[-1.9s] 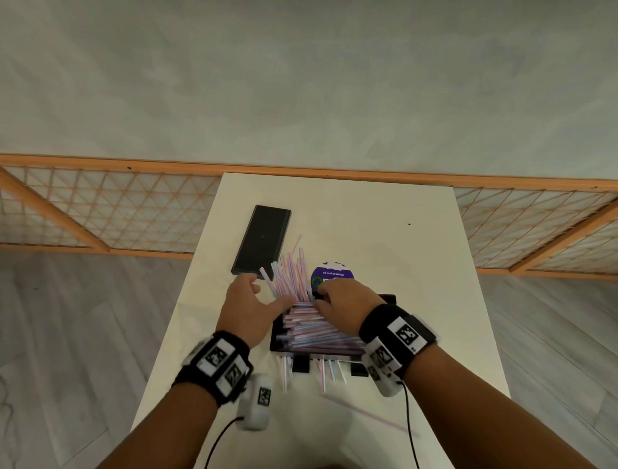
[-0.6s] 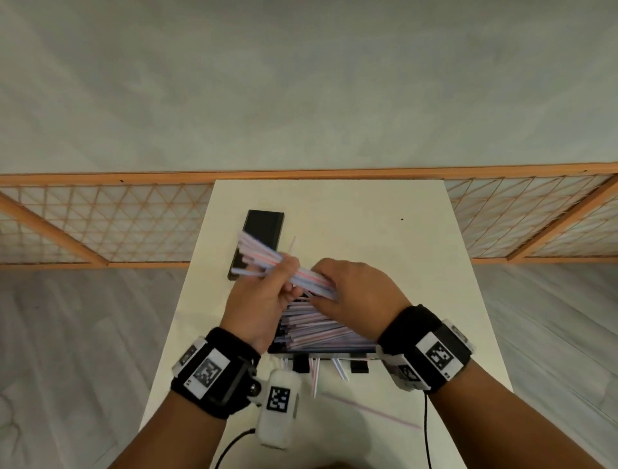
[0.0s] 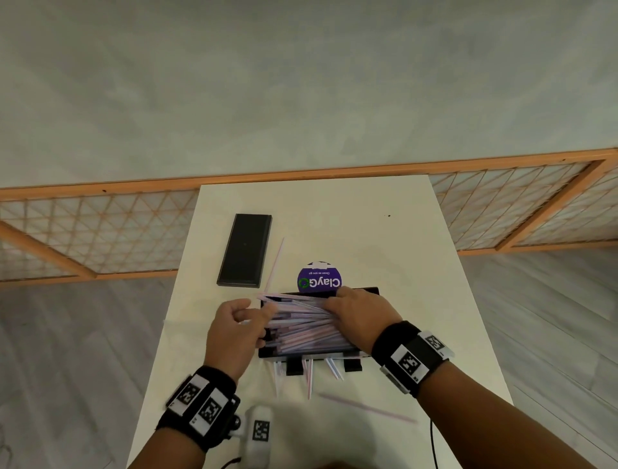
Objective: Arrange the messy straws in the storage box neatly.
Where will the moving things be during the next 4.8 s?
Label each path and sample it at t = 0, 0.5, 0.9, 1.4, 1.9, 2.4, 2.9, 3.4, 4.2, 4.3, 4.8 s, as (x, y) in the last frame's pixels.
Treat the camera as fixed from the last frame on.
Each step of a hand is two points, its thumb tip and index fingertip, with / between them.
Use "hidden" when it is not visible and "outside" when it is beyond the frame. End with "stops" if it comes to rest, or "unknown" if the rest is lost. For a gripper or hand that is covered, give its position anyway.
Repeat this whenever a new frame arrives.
small bunch of striped straws: (318, 372) (318, 372) (318, 372) (318, 372) (318, 372) (318, 372) (318, 372) (310, 371) (319, 391) (323, 392) (325, 388)
left hand: (269, 301)/(250, 299) (268, 291)/(261, 296) (272, 278)/(272, 280) (279, 298)/(276, 291) (250, 293)/(253, 294) (250, 289)/(249, 285) (255, 306)/(255, 307) (276, 369)/(270, 370) (283, 364)/(283, 379) (284, 364)/(284, 382) (279, 378)/(271, 400)
right hand: (338, 316)/(326, 309) (341, 319)/(336, 308) (335, 321)/(326, 317) (324, 332)/(321, 322) (338, 325)/(335, 318) (321, 303)/(320, 279) (348, 363)/(350, 369) (309, 374)/(322, 360) (323, 409)/(332, 421) (329, 418)/(337, 431) (360, 404)/(366, 407)

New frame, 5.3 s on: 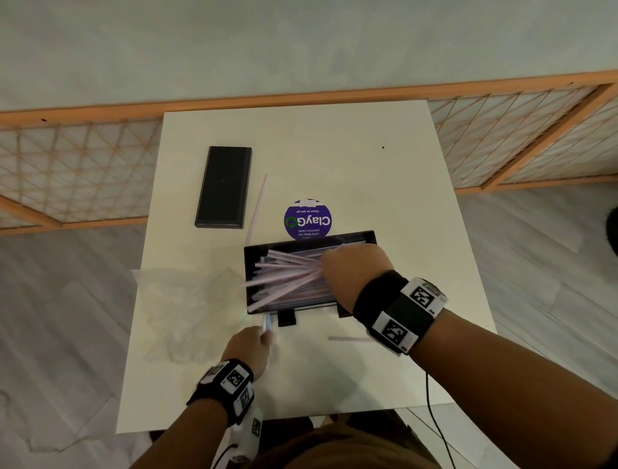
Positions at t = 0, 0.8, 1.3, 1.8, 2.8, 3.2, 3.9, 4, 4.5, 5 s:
small bunch of striped straws: (267, 326) (266, 336) (269, 344) (275, 355) hidden hidden hidden hidden hidden hidden
single pink striped straw: (359, 339) (359, 339) (359, 339) (349, 345) (356, 262) (337, 264) stops
single pale striped straw: (257, 208) (257, 208) (257, 208) (257, 208) (257, 208) (257, 208) (261, 202) (261, 205) (261, 202) (293, 217)
left hand: (270, 329)/(264, 349) (268, 349)/(262, 372) (270, 374)/(261, 394) (244, 418)/(227, 422) (223, 255)/(224, 264) (224, 274)/(231, 276) (253, 240)/(249, 241) (251, 242)/(248, 245) (258, 241)/(261, 232) (263, 246)/(256, 238)
right hand: (339, 267)/(336, 269) (298, 307)/(292, 281) (299, 301)/(293, 271) (357, 353)/(360, 338) (327, 277)/(312, 274) (314, 306)/(307, 298) (312, 324)/(309, 305) (312, 324)/(310, 305) (324, 319)/(320, 309) (332, 318)/(331, 316)

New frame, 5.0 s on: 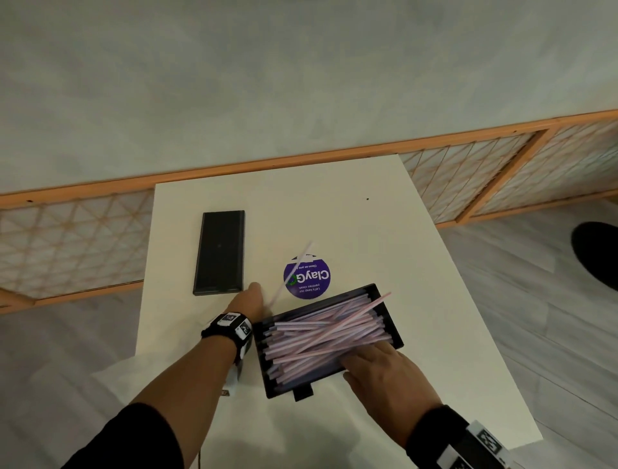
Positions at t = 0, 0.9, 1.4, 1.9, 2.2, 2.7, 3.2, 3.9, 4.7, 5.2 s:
black storage box: (327, 339) (332, 349) (331, 354) (330, 351) (334, 355) (326, 351) (326, 345) stops
single pale striped straw: (292, 274) (312, 274) (309, 268) (319, 263) (325, 335) hidden hidden hidden hidden hidden
left hand: (265, 308)/(257, 300) (284, 294)/(279, 295) (306, 299)/(302, 298) (289, 298)/(298, 292) (307, 361)/(302, 341) (312, 382)/(298, 351) (320, 371)/(303, 331) (302, 365)/(300, 332) (287, 366)/(281, 347) (301, 365)/(283, 329)
right hand: (352, 382)/(350, 380) (355, 385)/(355, 388) (358, 383)/(352, 386) (348, 380)/(348, 387) (361, 377)/(368, 384) (338, 362)/(323, 329) (346, 361)/(336, 332) (347, 361)/(334, 332) (361, 357)/(349, 323) (356, 334)/(342, 321)

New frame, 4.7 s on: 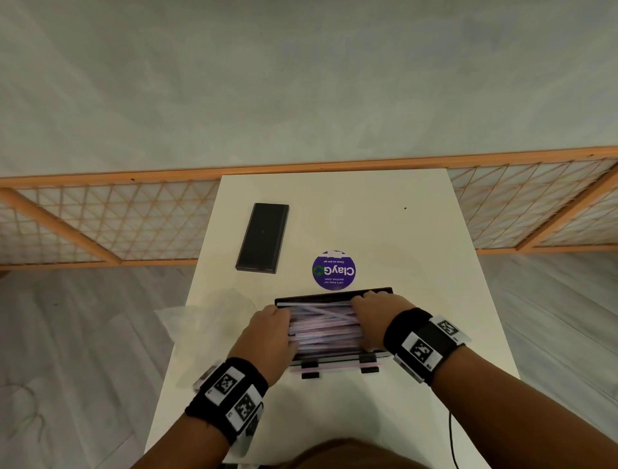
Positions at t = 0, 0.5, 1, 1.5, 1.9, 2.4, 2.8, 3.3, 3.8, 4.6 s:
left hand: (296, 333)/(294, 317) (307, 335)/(298, 303) (308, 330)/(289, 297) (314, 333)/(302, 302) (275, 316)/(279, 309) (300, 313)/(301, 309) (327, 353)/(328, 356) (329, 352)/(329, 355) (317, 331)/(316, 338) (328, 322)/(311, 308)
right hand: (363, 342)/(359, 312) (362, 321)/(352, 307) (364, 321)/(358, 309) (357, 324)/(346, 306) (346, 336)/(341, 314) (342, 349)/(348, 354) (348, 392)/(346, 399) (341, 366)/(342, 369) (383, 358)/(383, 364) (344, 331)/(344, 311)

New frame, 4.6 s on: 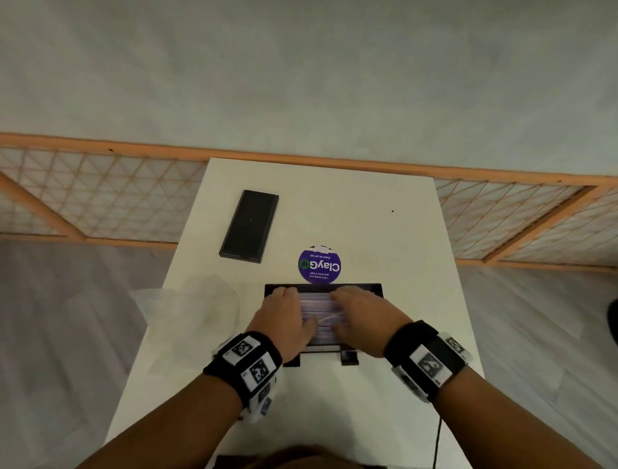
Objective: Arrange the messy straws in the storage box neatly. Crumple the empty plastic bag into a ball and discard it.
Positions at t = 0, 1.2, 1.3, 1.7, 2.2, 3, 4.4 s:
clear plastic bag: (190, 319) (190, 319) (190, 319) (190, 319) (190, 319) (190, 319) (198, 370)
left hand: (316, 315)/(300, 299) (306, 317)/(297, 302) (311, 325)/(301, 314) (311, 333)/(302, 317) (297, 324)/(301, 313) (318, 319)/(309, 307) (200, 374)/(197, 375)
right hand: (332, 324)/(332, 304) (335, 343)/(333, 314) (333, 345)/(330, 313) (339, 348)/(336, 319) (353, 327)/(345, 319) (346, 335)/(344, 323) (290, 428)/(292, 412)

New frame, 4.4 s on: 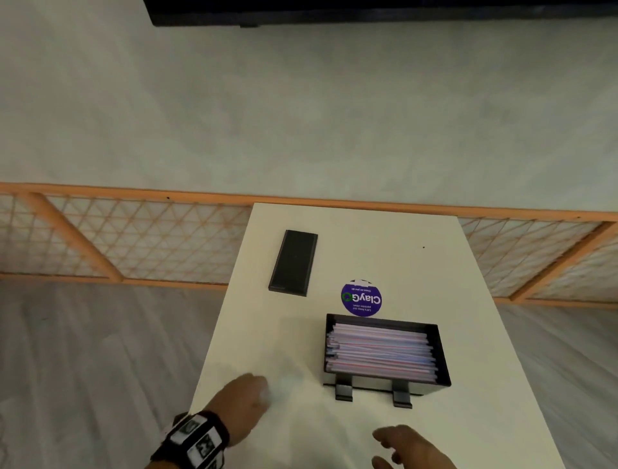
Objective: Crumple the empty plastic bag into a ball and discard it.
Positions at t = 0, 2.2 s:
clear plastic bag: (267, 394) outside
left hand: (269, 397)/(266, 399) (163, 450)/(152, 454)

